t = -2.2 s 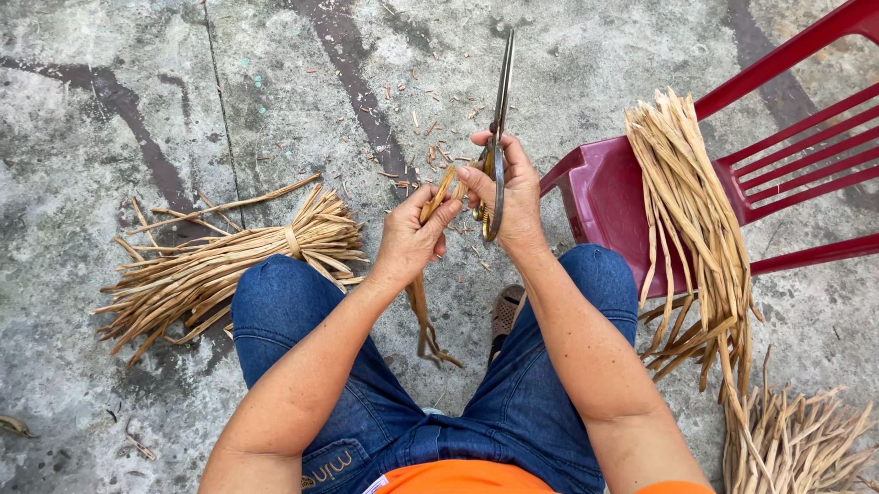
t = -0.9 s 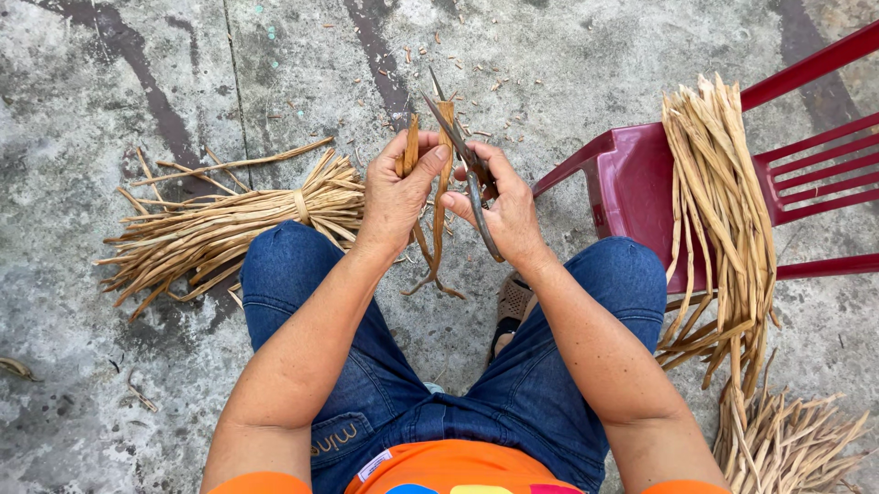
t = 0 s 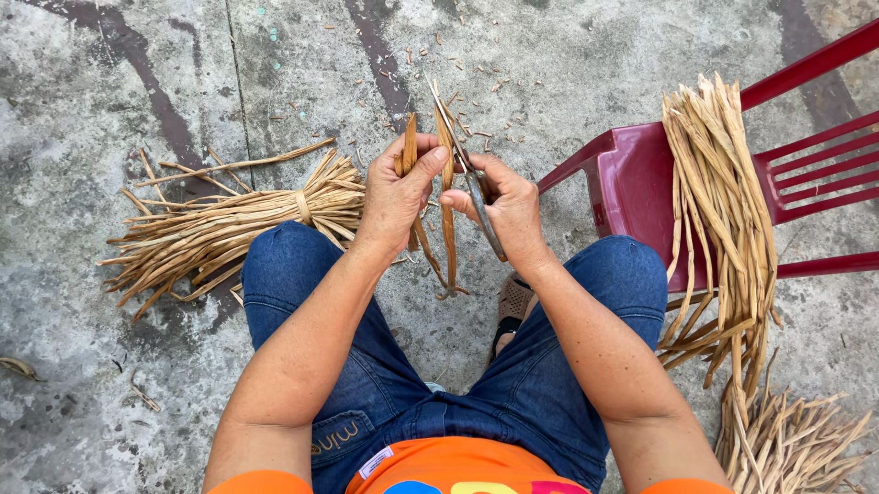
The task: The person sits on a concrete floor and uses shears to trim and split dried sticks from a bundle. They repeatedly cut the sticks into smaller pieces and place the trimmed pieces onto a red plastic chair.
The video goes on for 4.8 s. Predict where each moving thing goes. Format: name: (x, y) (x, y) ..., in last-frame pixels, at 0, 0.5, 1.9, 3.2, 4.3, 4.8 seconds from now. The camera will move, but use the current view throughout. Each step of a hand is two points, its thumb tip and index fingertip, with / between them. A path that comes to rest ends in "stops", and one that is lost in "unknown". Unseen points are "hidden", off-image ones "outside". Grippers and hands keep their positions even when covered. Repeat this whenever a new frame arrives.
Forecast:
metal shears: (464, 165) (475, 153) (529, 124) (462, 159) (461, 160) (483, 160)
right hand: (441, 199)/(458, 165) (448, 189)/(460, 156) (486, 158)/(507, 121) (435, 201)/(465, 146) (434, 201)/(462, 153) (452, 180)/(471, 154)

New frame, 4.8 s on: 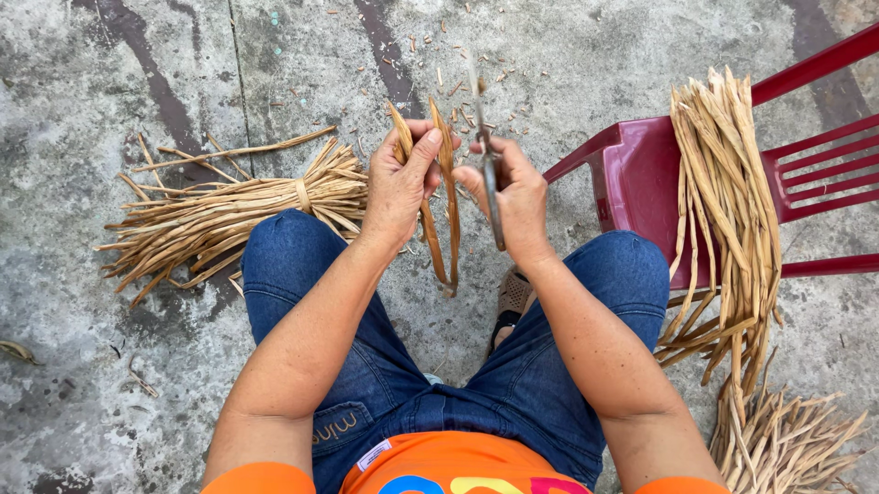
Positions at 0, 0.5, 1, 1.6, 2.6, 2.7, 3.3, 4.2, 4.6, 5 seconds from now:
metal shears: (486, 154) (452, 170) (448, 157) (486, 132) (519, 125) (519, 128) (498, 136) (469, 158) stops
pair of dried stalks: (433, 192) (418, 161) (422, 152) (455, 188) (448, 198) (446, 198) (437, 189) (424, 178) stops
left hand: (433, 134)/(438, 135) (424, 125)/(430, 116) (434, 131)/(451, 133) (455, 140)/(466, 138) (466, 155)/(466, 147) (462, 153)/(462, 146) (452, 146)/(454, 134) (434, 135)/(435, 130) (434, 135)/(433, 128) (443, 140)/(435, 131)
right hand: (454, 173)/(474, 147) (425, 205)/(441, 165) (440, 181)/(455, 149) (453, 160)/(471, 133) (478, 162)/(492, 129) (477, 161)/(491, 130) (459, 176)/(472, 141) (441, 196)/(469, 149) (441, 196)/(457, 157) (441, 196)/(459, 156)

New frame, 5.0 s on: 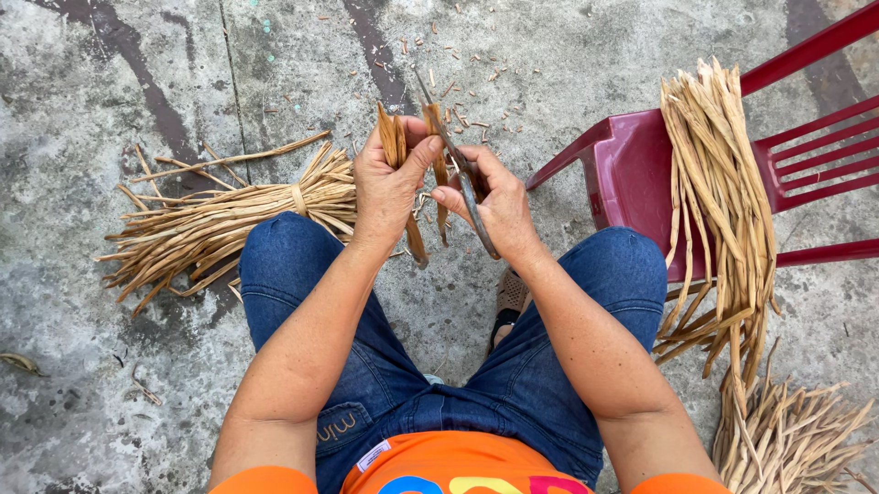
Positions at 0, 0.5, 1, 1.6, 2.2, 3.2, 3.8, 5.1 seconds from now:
metal shears: (457, 161) (458, 155) (457, 156) (456, 160) (459, 153) (465, 153) (462, 151) outside
pair of dried stalks: (416, 181) (415, 181) (417, 182) (417, 183) (417, 180) (435, 174) (440, 147) outside
left hand: (434, 139)/(426, 130) (426, 136)/(427, 128) (433, 140)/(427, 133) (434, 139)/(427, 134) (434, 137)/(438, 124) (426, 134)/(445, 130) (444, 141)/(442, 135) (401, 135)/(409, 127)
right hand: (434, 195)/(452, 155) (429, 198)/(458, 147) (428, 197)/(455, 149) (430, 194)/(449, 160) (440, 192)/(445, 160) (431, 190)/(440, 153) (437, 190)/(449, 146) outside

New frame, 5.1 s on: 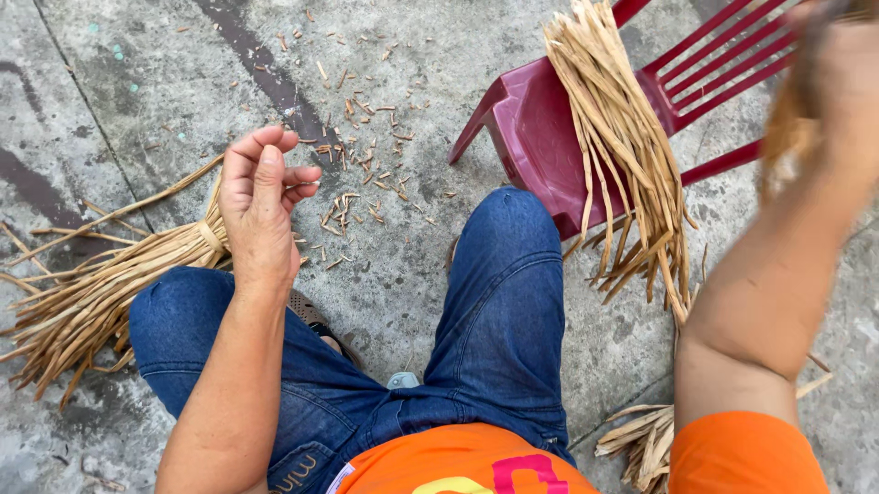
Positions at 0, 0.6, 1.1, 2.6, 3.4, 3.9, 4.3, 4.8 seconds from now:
metal shears: (813, 48) (555, 122) (362, 177) (367, 152) (385, 41) (350, 110) (386, 96) (380, 111)
pair of dried stalks: hidden hidden hidden (199, 305) (327, 153) (313, 156) (322, 174) (328, 184)
left hand: (266, 149)/(276, 137) (135, 196)/(150, 182) outside (215, 297)/(215, 289) (328, 151)/(335, 144) (329, 125)/(315, 108) (338, 152)/(341, 140) (331, 149)/(333, 139)

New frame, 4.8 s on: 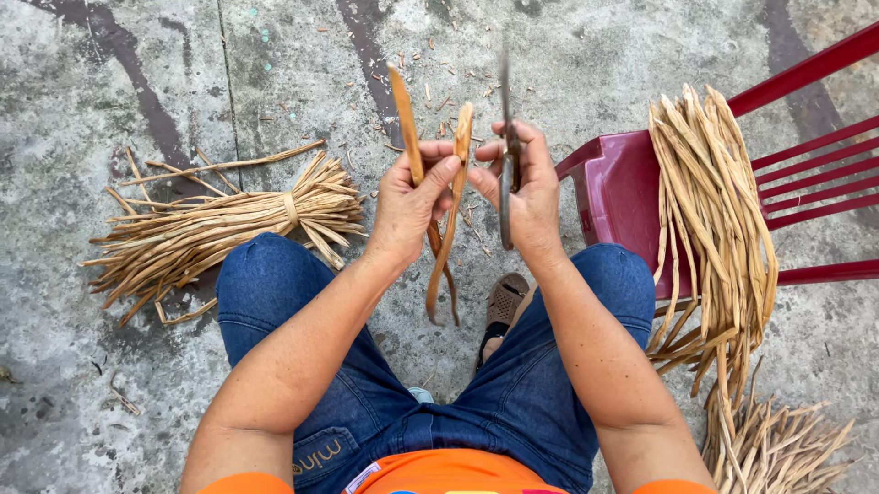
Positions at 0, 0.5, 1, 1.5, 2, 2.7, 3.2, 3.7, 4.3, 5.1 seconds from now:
metal shears: (508, 141) (464, 159) (458, 161) (461, 166) (474, 165) (495, 152) (522, 129) (513, 136) (455, 168) (452, 172)
pair of dried stalks: (438, 192) (426, 192) (427, 193) (427, 194) (431, 200) (432, 201) (459, 214) (461, 230) (441, 225) (449, 225)
left hand: (453, 162)/(455, 154) (436, 151)/(434, 146) (434, 154)/(431, 150) (434, 156)/(431, 152) (447, 171)/(444, 171) (454, 173)/(463, 167) (489, 224)/(485, 196) (473, 196)/(455, 197) (436, 165)/(426, 169) (436, 171)/(428, 167)
right hand: (466, 175)/(495, 129) (439, 203)/(471, 149) (433, 204)/(465, 155) (440, 207)/(464, 163) (449, 201)/(470, 164) (462, 179)/(485, 139) (479, 165)/(500, 125) (475, 173)/(489, 137) (434, 218)/(462, 160) (432, 222)/(463, 169)

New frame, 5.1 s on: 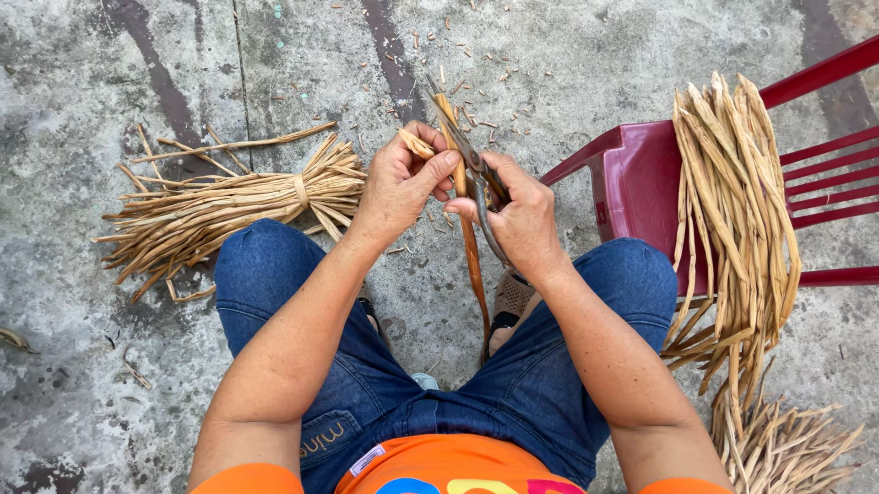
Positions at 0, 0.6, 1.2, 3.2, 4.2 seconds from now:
metal shears: (470, 158) (495, 155) (474, 155) hidden (473, 179)
left hand: (453, 156)/(445, 152) (448, 155)/(444, 140) (452, 161)/(448, 138) (423, 131)/(424, 114) (172, 71)/(175, 83)
right hand: (447, 209)/(481, 155) (460, 188)/(485, 149) (448, 206)/(485, 151) unknown

